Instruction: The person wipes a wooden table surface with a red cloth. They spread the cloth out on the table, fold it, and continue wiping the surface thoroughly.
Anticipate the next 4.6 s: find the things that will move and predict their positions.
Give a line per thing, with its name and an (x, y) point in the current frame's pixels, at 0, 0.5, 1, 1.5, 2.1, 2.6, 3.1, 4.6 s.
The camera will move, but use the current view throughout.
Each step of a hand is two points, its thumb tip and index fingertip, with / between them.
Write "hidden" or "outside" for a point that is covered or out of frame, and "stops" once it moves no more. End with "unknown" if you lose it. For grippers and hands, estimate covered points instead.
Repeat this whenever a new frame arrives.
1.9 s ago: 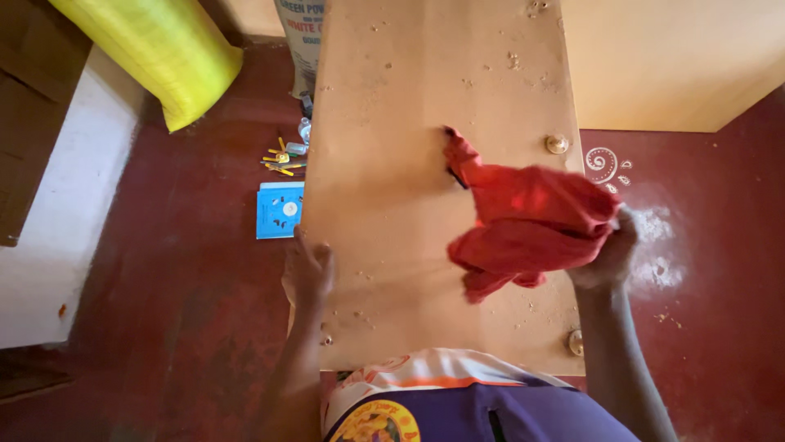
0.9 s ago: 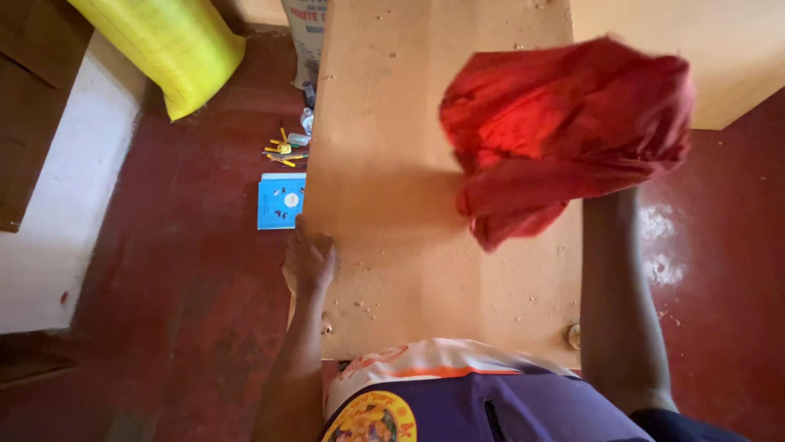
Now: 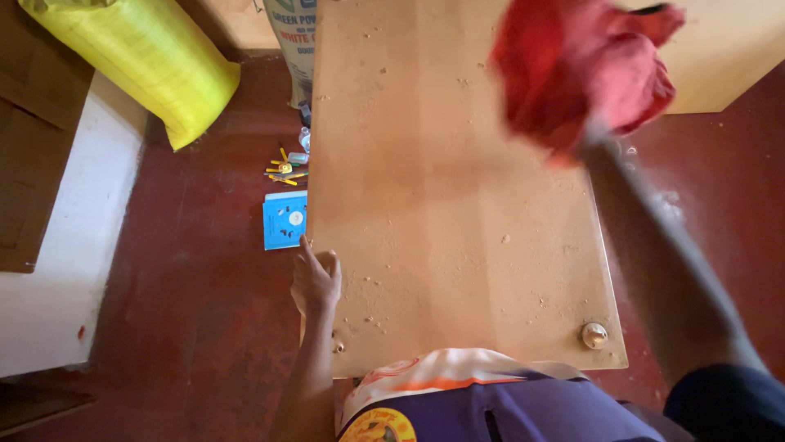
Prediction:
red cloth: (579, 71) (425, 242) (455, 231) (466, 195) (381, 222) (566, 236) (447, 93) (463, 53)
right hand: (490, 213)/(489, 195) (407, 279)/(393, 265) (565, 262)/(559, 246) (423, 200)/(466, 177) (379, 270)/(361, 236) (546, 246)/(565, 225) (415, 90)/(434, 78) (453, 65)/(468, 42)

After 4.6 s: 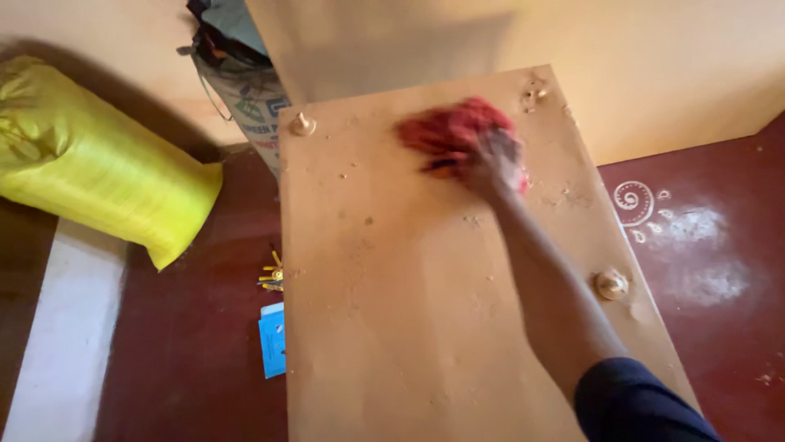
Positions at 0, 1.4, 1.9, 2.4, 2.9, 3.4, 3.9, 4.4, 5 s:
red cloth: (464, 140) (628, 391) (452, 433) (644, 420) (496, 281) outside (593, 387) outside (615, 420)
right hand: (455, 160)/(468, 130) (612, 415)/(647, 388) outside outside (473, 338)/(484, 302) outside (562, 430)/(585, 396) outside outside/(643, 439)

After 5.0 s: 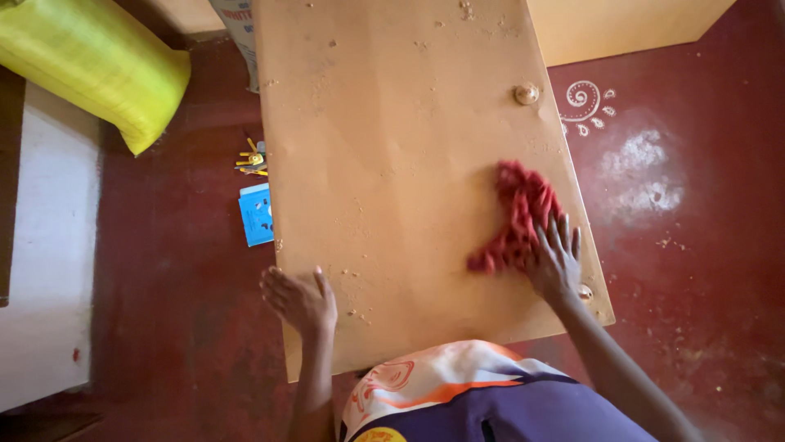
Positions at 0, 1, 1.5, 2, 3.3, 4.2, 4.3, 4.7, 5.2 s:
red cloth: (521, 221) (364, 114) outside (286, 33) (506, 191) (532, 232) (534, 220) (426, 186) (443, 286)
left hand: (316, 269)/(270, 264) (338, 219)/(298, 195) (340, 204)/(302, 187) unknown
right hand: (525, 251)/(535, 220) (368, 142)/(359, 105) (476, 16)/outside (291, 73)/(286, 48) (473, 228)/(484, 203) (533, 279)/(538, 247) (533, 261)/(545, 230) (413, 228)/(412, 198) (476, 324)/(461, 291)

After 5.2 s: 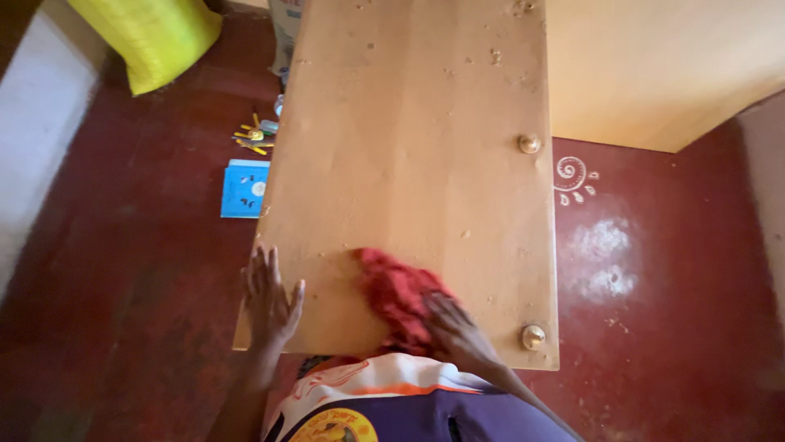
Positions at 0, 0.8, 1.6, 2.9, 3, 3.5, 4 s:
red cloth: (405, 298) (374, 186) (492, 243) (481, 211) (488, 188) (323, 269) (436, 311)
right hand: (426, 344)/(421, 308) (363, 221)/(366, 192) (485, 280)/(501, 248) (469, 227)/(475, 200) (470, 201)/(482, 175) (329, 309)/(309, 282) (439, 345)/(433, 322)

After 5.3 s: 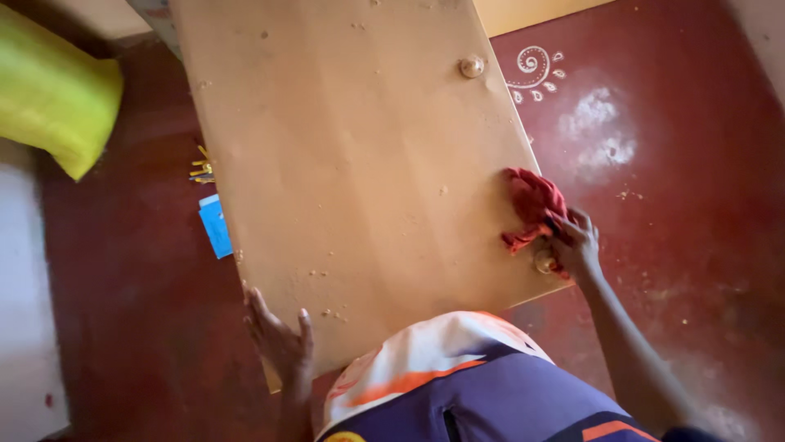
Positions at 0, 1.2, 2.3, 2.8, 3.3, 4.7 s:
red cloth: (536, 209) (499, 100) (437, 125) (450, 136) (306, 267) (373, 265)
right hand: (546, 232)/(549, 215) (487, 119)/(487, 102) (492, 167)/(471, 132) (418, 156)/(443, 117) (328, 303)/(296, 290) (392, 256)/(377, 242)

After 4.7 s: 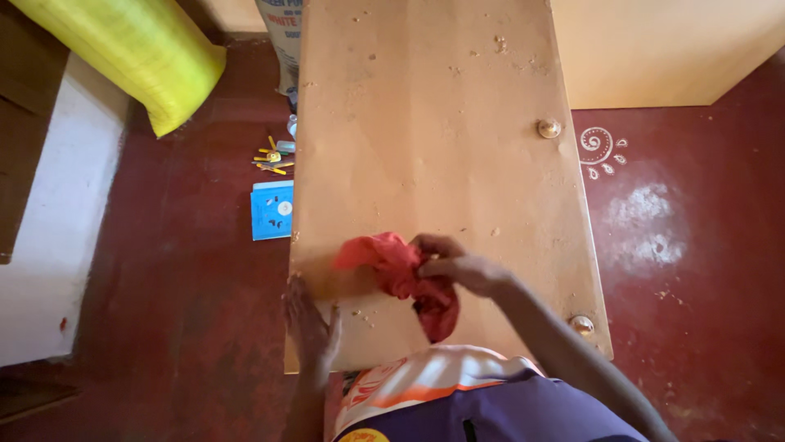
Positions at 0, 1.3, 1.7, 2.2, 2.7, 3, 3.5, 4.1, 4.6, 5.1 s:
red cloth: (407, 275) (373, 221) (448, 280) (362, 216) (482, 105) (492, 158) (371, 107) (517, 58) (466, 227) (524, 274)
left hand: (336, 301)/(297, 275) (340, 299)/(299, 273) (340, 297)/(299, 270) (345, 285)/(308, 261) (389, 217)/(369, 177) (403, 177)/(383, 138) (394, 181)/(364, 143) (389, 195)/(365, 155) (393, 213)/(374, 182) (375, 292)/(364, 261)
right hand: (428, 271)/(416, 255) (366, 269)/(348, 242) (466, 342)/(438, 329) (366, 231)/(339, 214) (474, 123)/(480, 89) (473, 179)/(481, 151) (372, 120)/(352, 100) (517, 86)/(528, 63) (464, 243)/(470, 220) (518, 284)/(537, 264)

